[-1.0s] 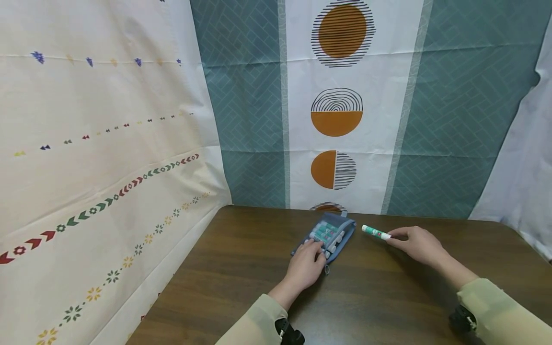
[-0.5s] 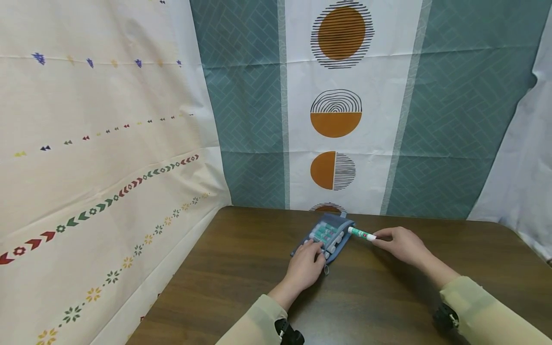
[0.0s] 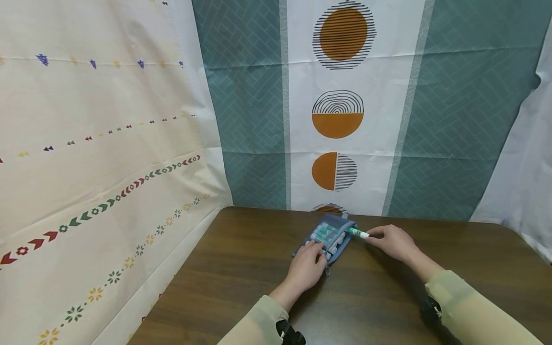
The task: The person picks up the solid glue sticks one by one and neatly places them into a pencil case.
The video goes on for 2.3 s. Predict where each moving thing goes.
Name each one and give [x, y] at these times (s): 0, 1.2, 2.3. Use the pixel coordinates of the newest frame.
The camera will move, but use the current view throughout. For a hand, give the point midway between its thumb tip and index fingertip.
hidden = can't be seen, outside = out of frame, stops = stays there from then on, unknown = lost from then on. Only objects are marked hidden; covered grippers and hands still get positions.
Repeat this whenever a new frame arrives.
white and green glue stick: [356, 232] [342, 228] hidden
right hand: [364, 239] [351, 234] [348, 235]

